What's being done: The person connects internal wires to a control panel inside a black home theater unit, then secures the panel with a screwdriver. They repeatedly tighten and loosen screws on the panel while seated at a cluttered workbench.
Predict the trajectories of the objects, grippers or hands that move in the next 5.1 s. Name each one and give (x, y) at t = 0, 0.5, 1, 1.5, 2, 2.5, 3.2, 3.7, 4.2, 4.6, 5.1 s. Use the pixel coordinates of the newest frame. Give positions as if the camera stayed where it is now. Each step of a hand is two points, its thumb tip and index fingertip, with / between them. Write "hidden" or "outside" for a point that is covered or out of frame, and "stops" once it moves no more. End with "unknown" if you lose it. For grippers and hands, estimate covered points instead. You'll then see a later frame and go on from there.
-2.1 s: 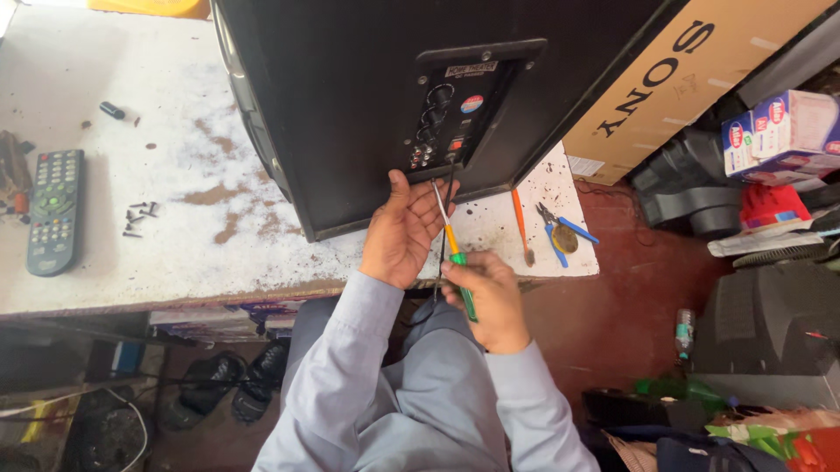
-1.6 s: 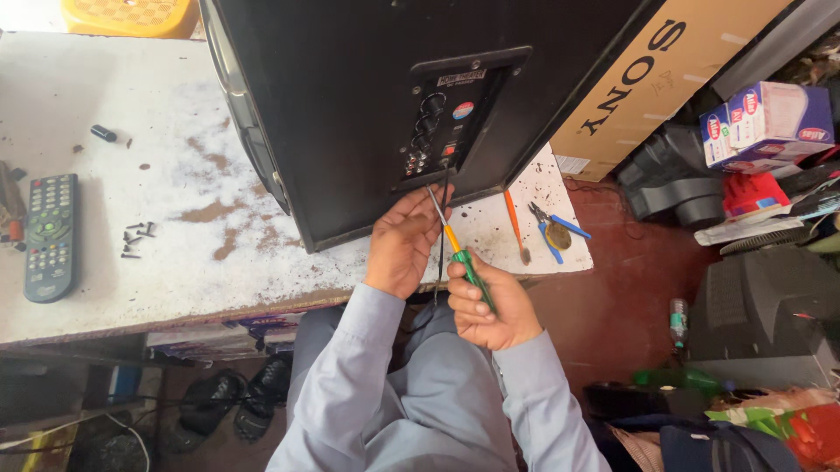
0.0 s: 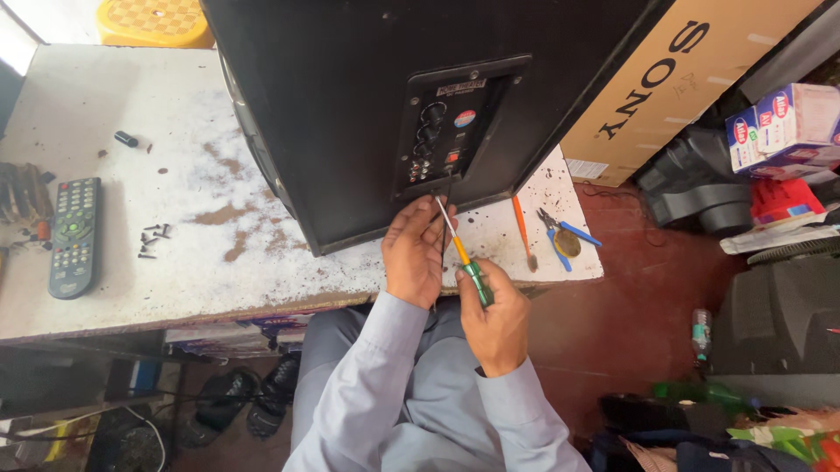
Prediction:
green and yellow screwdriver: (462, 252) (513, 253) (490, 257) (470, 264) (468, 268) (462, 212) (461, 220) (515, 203) (514, 200) (510, 195) (512, 191)
black home theater control panel: (448, 130) (447, 132) (450, 137) (448, 137) (449, 137) (454, 135) (454, 138) (462, 159) (481, 204) (476, 156) (471, 139)
left hand: (423, 209)/(428, 199) (423, 211)/(426, 199) (432, 210)/(431, 203) (427, 209)/(435, 206) (428, 210)/(431, 197) (428, 206)/(434, 200) (430, 208)/(438, 208) (427, 197)/(445, 201) (449, 203)/(450, 207) (490, 201)/(477, 181) (463, 164)/(454, 101)
right hand: (464, 275)/(471, 265) (507, 272)/(504, 262) (484, 277)/(485, 264) (470, 285)/(473, 264) (467, 289)/(468, 270) (446, 213)/(457, 200) (448, 212)/(459, 211) (491, 197)/(488, 195) (484, 199)/(489, 195) (487, 185)/(485, 192) (486, 184)/(484, 191)

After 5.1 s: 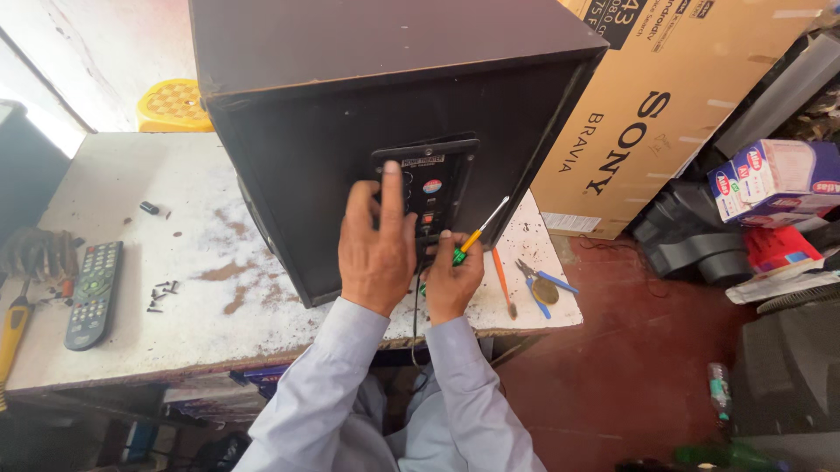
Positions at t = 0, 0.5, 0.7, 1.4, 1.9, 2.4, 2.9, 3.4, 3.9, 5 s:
green and yellow screwdriver: (471, 241) (471, 243) (470, 246) (467, 238) (473, 248) (474, 252) (470, 249) (466, 243) (468, 248) (451, 245)
left hand: (411, 219)/(390, 168) (426, 205)/(440, 166) (430, 197)/(450, 155) (433, 190)/(448, 158) (411, 247)/(435, 179) (413, 215)/(432, 175) (401, 224)/(430, 174) (398, 219)/(427, 175) (394, 213)/(424, 174) (384, 212)/(422, 172)

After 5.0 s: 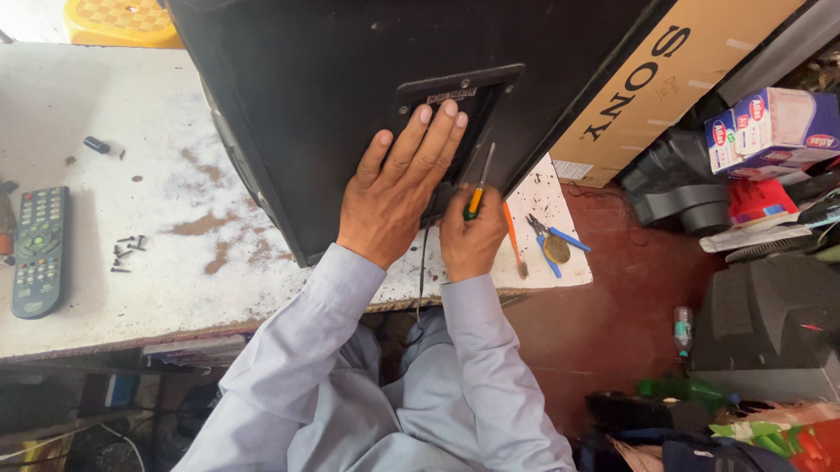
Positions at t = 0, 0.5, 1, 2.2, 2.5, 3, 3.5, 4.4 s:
green and yellow screwdriver: (475, 201) (475, 200) (474, 198) (485, 250) (489, 248) (489, 248) (490, 246) (502, 235)
right hand: (463, 184)/(461, 193) (462, 181)/(456, 196) (461, 181)/(451, 197) (485, 272)/(488, 243) (491, 273)/(491, 245) (491, 275)/(492, 247) (492, 273)/(493, 245) (497, 263)/(509, 260)

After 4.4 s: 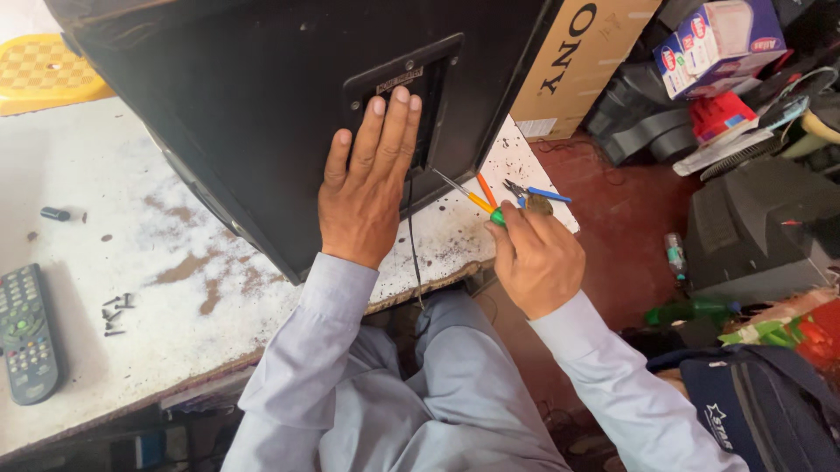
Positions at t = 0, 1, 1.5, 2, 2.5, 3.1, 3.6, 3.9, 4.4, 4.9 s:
green and yellow screwdriver: (486, 207) (482, 209) (475, 217) (468, 215) (470, 220) (470, 217) (475, 220) (471, 211) (472, 209) (472, 217)
left hand: (378, 157)/(410, 105) (375, 154)/(407, 106) (373, 152)/(409, 104) (379, 150)/(409, 104) (375, 151)/(410, 105) (378, 150)/(409, 103) (385, 135)/(407, 83) (368, 83)/outside (353, 42)/outside (406, 74)/outside
right hand: (487, 236)/(498, 230) (475, 238)/(492, 224) (477, 230)/(490, 221) (481, 219)/(479, 226) (481, 220)/(472, 236) (487, 213)/(466, 234) (477, 240)/(482, 217) (471, 230)/(478, 208) (470, 220)/(477, 208) (483, 219)/(463, 233)

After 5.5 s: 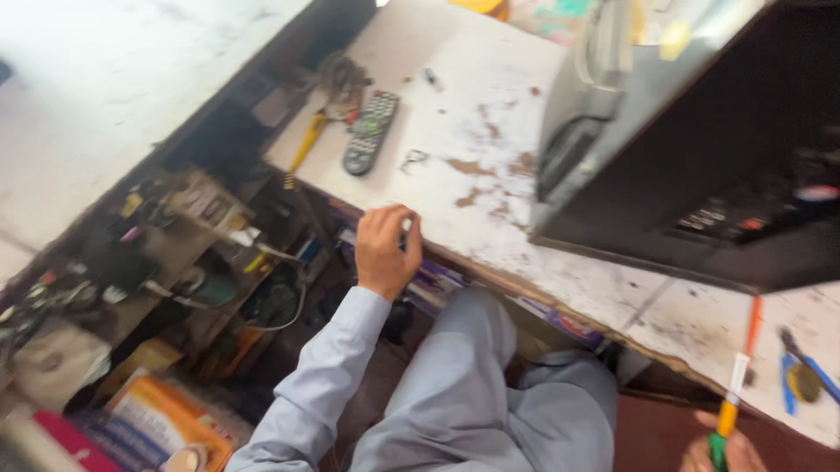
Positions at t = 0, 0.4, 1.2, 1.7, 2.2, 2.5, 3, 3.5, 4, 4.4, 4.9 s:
green and yellow screwdriver: (726, 420) (719, 407) (638, 389) (681, 385) (618, 363) (581, 363) (569, 366) (572, 370) (628, 389) (666, 407) (698, 406)
small black screw: hidden hidden hidden hidden hidden hidden hidden hidden (608, 314) (655, 331) (668, 334)
left hand: (422, 217)/(419, 211) (408, 180)/(395, 171) (589, 270)/(606, 281) (666, 279)/(678, 295) (600, 276)/(607, 284) (464, 216)/(459, 216) (430, 171)/(422, 171) (447, 157)/(445, 152) (606, 315)/(613, 310) (648, 322)/(656, 323) (668, 329)/(673, 329)
right hand: (741, 432)/(697, 397) (731, 431)/(699, 399) (635, 412)/(641, 388) (676, 409)/(685, 376) (613, 387)/(613, 359) (577, 385)/(581, 360) (566, 387)/(572, 365) (571, 390)/(580, 369) (628, 415)/(637, 395) (674, 439)/(671, 416) (694, 428)/(717, 409)

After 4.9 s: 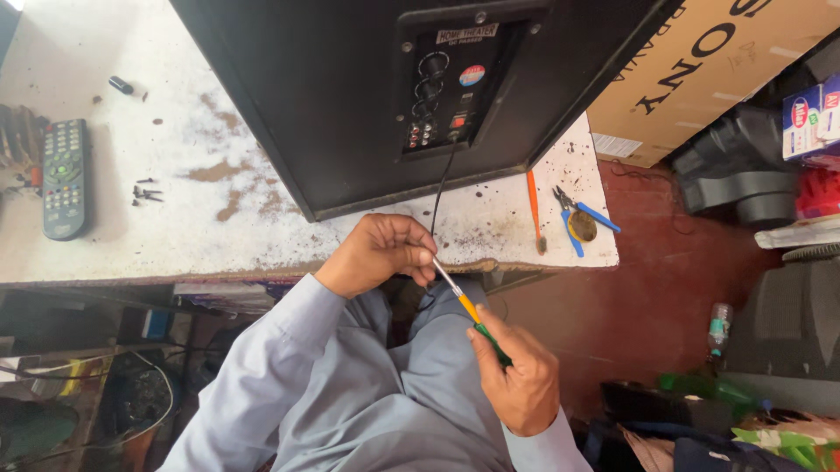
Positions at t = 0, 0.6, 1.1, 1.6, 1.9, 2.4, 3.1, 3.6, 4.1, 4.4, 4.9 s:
green and yellow screwdriver: (470, 309) (454, 236) (448, 234) (451, 230) stops
small black screw: (430, 256) (438, 170) (432, 163) (428, 162) (426, 160) hidden hidden hidden hidden hidden hidden
left hand: (427, 252)/(433, 249) (432, 174)/(444, 172) (431, 178)/(443, 173) (436, 178)/(437, 174) (443, 184)/(436, 181) (446, 184)/(442, 182) (438, 176)/(438, 171) (443, 176)/(440, 173) (439, 179)/(435, 174) (439, 176)/(433, 173) (433, 175)/(435, 171)
right hand: (474, 330)/(483, 303) (455, 261)/(459, 233) (459, 250)/(447, 240) (449, 251)/(452, 248) (449, 253)/(447, 249) (454, 255)/(453, 251) (456, 248)/(447, 253) (460, 243)/(447, 248) (471, 244)/(452, 255) (456, 244)/(451, 248) (456, 250)/(452, 246)

